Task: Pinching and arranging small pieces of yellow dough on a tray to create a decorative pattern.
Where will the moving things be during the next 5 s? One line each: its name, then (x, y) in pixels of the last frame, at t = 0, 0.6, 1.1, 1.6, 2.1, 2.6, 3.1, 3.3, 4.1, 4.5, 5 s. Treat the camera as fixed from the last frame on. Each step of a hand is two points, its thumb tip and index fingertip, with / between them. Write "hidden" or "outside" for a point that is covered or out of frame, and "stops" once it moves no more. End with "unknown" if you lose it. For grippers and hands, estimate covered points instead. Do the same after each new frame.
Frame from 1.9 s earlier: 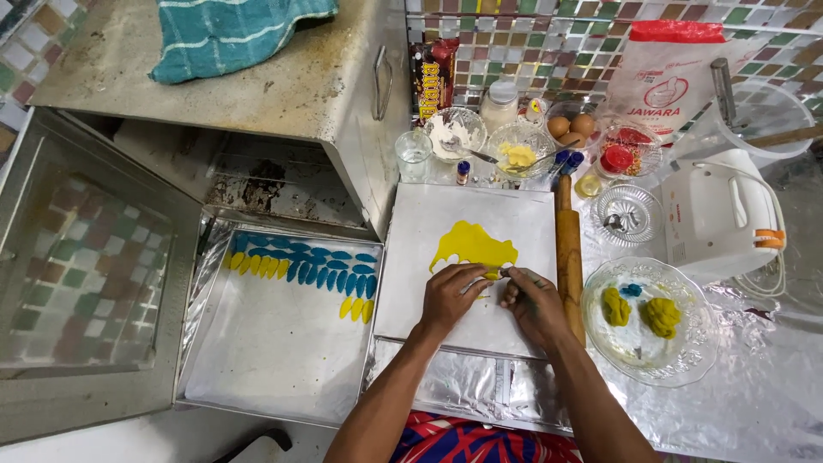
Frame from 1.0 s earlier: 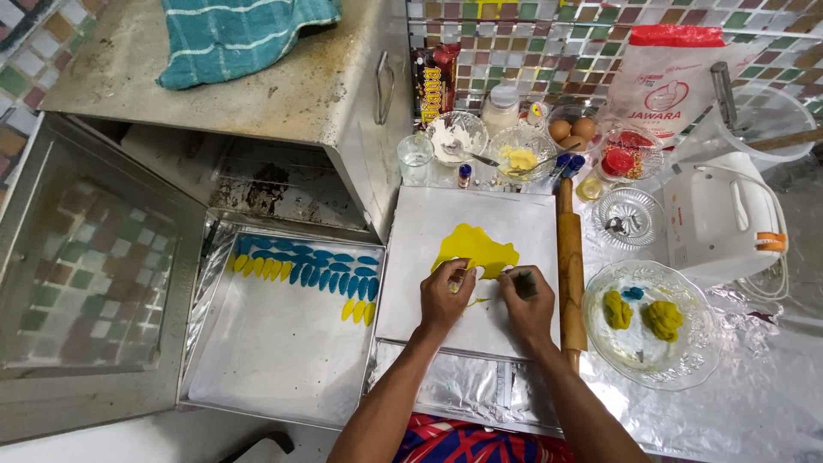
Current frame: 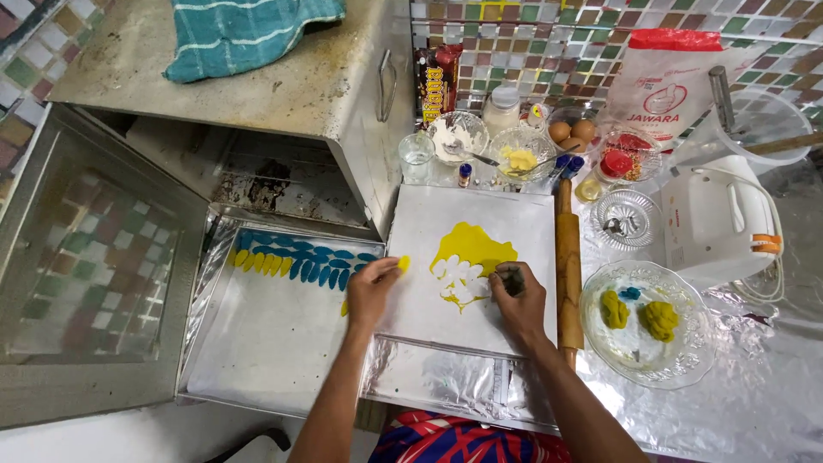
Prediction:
small metal leaf cookie cutter: (511, 279) (509, 280) (510, 280) (510, 280) (510, 280) (516, 279) (525, 267) (525, 263) (501, 272) (494, 263) (494, 262)
yellow leaf-shaped dough piece: (404, 264) (339, 300) stops
left hand: (400, 271)/(398, 261) (335, 302)/(336, 292) (332, 304)/(332, 296) (328, 303)/(333, 295) (328, 308)/(339, 294) (325, 278)/(326, 271) (462, 281)/(465, 270) (479, 276)/(482, 267) (474, 280)/(486, 261) stops
right hand: (495, 275)/(500, 269) (496, 276)/(498, 269) (496, 276)/(498, 268) (497, 276)/(498, 268) (496, 275)/(499, 267) (500, 271)/(504, 263) (520, 266)/(526, 252) (519, 271)/(532, 247) (488, 281)/(499, 254) (491, 279)/(490, 267) (497, 278)/(492, 269)

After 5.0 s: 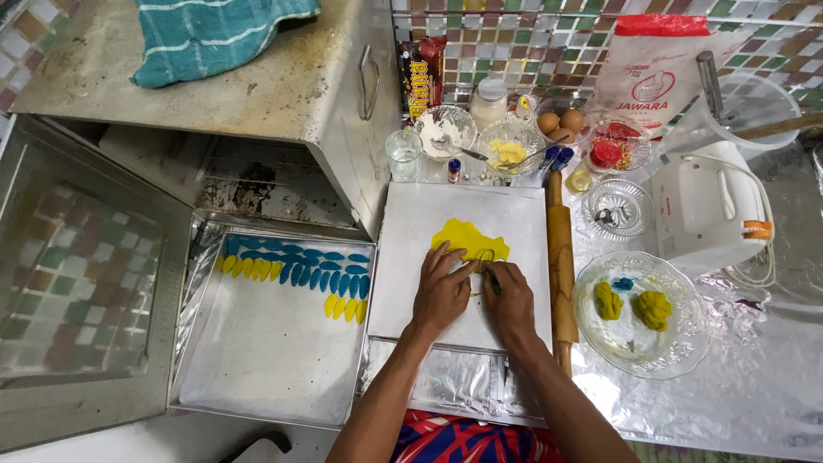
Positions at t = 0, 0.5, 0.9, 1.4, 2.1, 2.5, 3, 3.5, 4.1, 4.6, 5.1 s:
right hand: (490, 274)/(484, 266) (497, 277)/(489, 260) (499, 277)/(491, 260) (492, 277)/(482, 266) (499, 273)/(490, 259) (508, 272)/(499, 250) (503, 271)/(495, 251) (502, 274)/(496, 247) (501, 274)/(495, 248) (495, 274)/(491, 252) (475, 277)/(471, 257)

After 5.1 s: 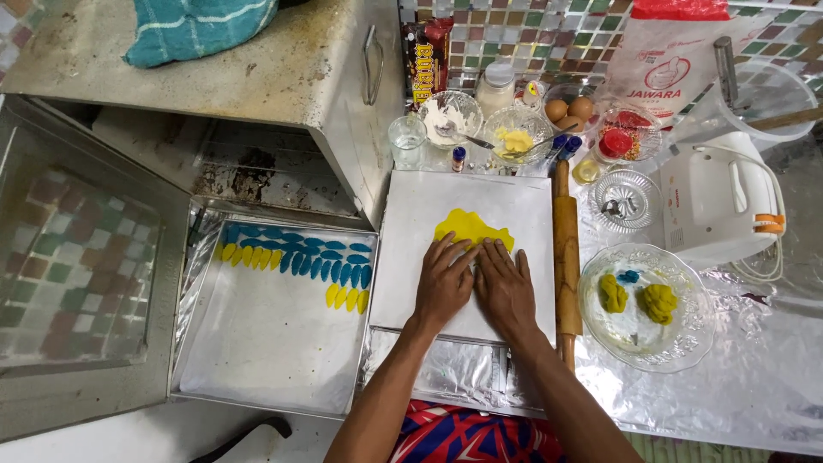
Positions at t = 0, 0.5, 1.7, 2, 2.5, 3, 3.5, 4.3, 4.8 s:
left hand: (466, 266)/(481, 249) (498, 286)/(504, 255) (481, 284)/(479, 235) (486, 285)/(478, 234) (485, 279)/(474, 236) (485, 279)/(474, 238) (484, 278)/(474, 238) (475, 273)/(473, 240) (477, 269)/(475, 242)
right hand: (479, 267)/(475, 248) (482, 292)/(479, 259) (484, 277)/(485, 237) (488, 266)/(504, 232) (484, 264)/(499, 232) (486, 263)/(509, 228) (487, 264)/(511, 226) (520, 243)/(507, 240) (509, 248)/(494, 249)

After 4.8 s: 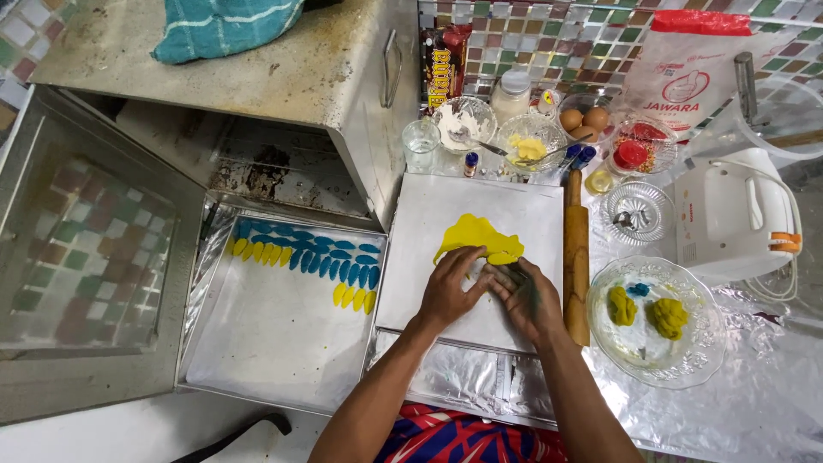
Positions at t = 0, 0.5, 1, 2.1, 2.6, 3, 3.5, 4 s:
yellow leaf-shaped dough piece: hidden (489, 266) (488, 269) (465, 255) (458, 254) (449, 246) (456, 266) (450, 270)
left hand: (486, 275)/(486, 249) (487, 274)/(488, 255) (484, 277)/(487, 258) (459, 261)/(456, 254) (455, 258)/(451, 246) (446, 250)/(445, 237) (439, 264)/(456, 246) (447, 264)/(459, 245)
right hand: (520, 255)/(503, 256) (498, 266)/(494, 269) (495, 271)/(488, 272) (496, 263)/(492, 264) (493, 272)/(491, 268) stops

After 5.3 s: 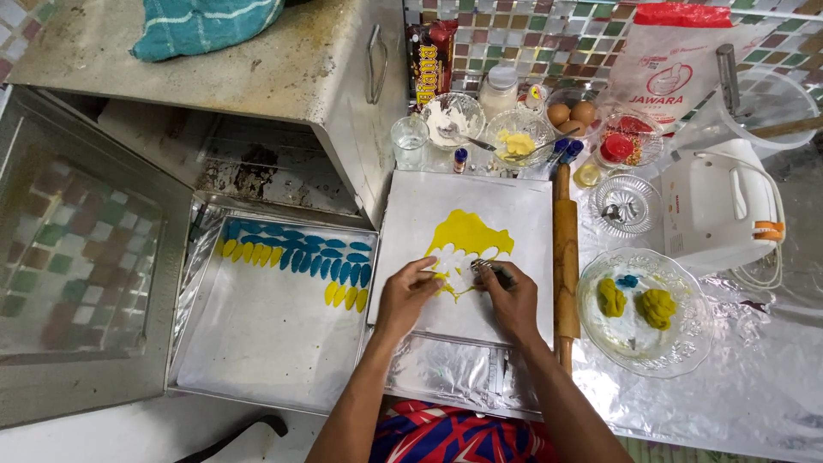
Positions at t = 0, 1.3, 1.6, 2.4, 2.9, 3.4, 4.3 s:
yellow leaf-shaped dough piece: (437, 275) (320, 289) stops
left hand: (441, 287)/(436, 259) (314, 284)/(321, 275) (314, 285)/(320, 278) (304, 285)/(315, 274) (312, 291)/(320, 281) (316, 294)/(323, 276) (310, 275)/(317, 265)

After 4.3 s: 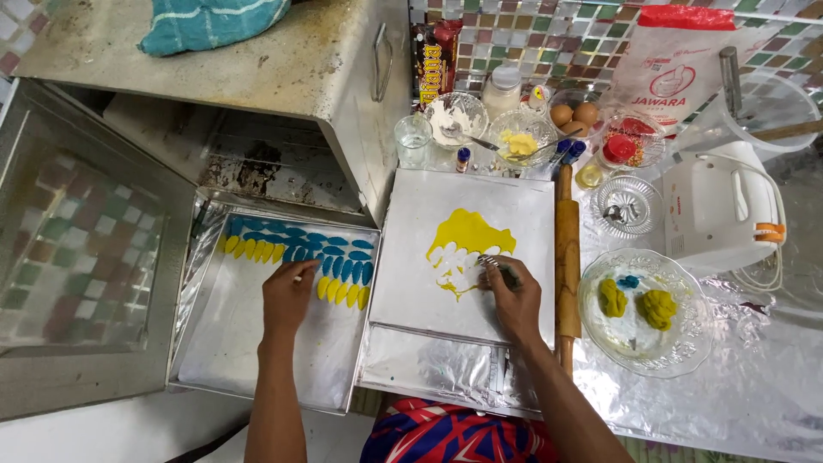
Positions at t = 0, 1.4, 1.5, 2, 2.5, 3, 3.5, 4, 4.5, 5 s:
small metal leaf cookie cutter: (490, 262) (519, 257) (522, 255) (522, 239) (513, 238) (505, 238) stops
left hand: (312, 273)/(318, 263) (430, 253)/(433, 243) stops
right hand: (491, 268)/(489, 265) (515, 263)/(533, 256) (510, 262)/(542, 247) (514, 255)/(528, 226) (518, 254)/(502, 224) (513, 257)/(508, 222) (507, 253)/(509, 230) (532, 239)/(527, 228) (516, 251)/(518, 234) (503, 246)/(504, 228)

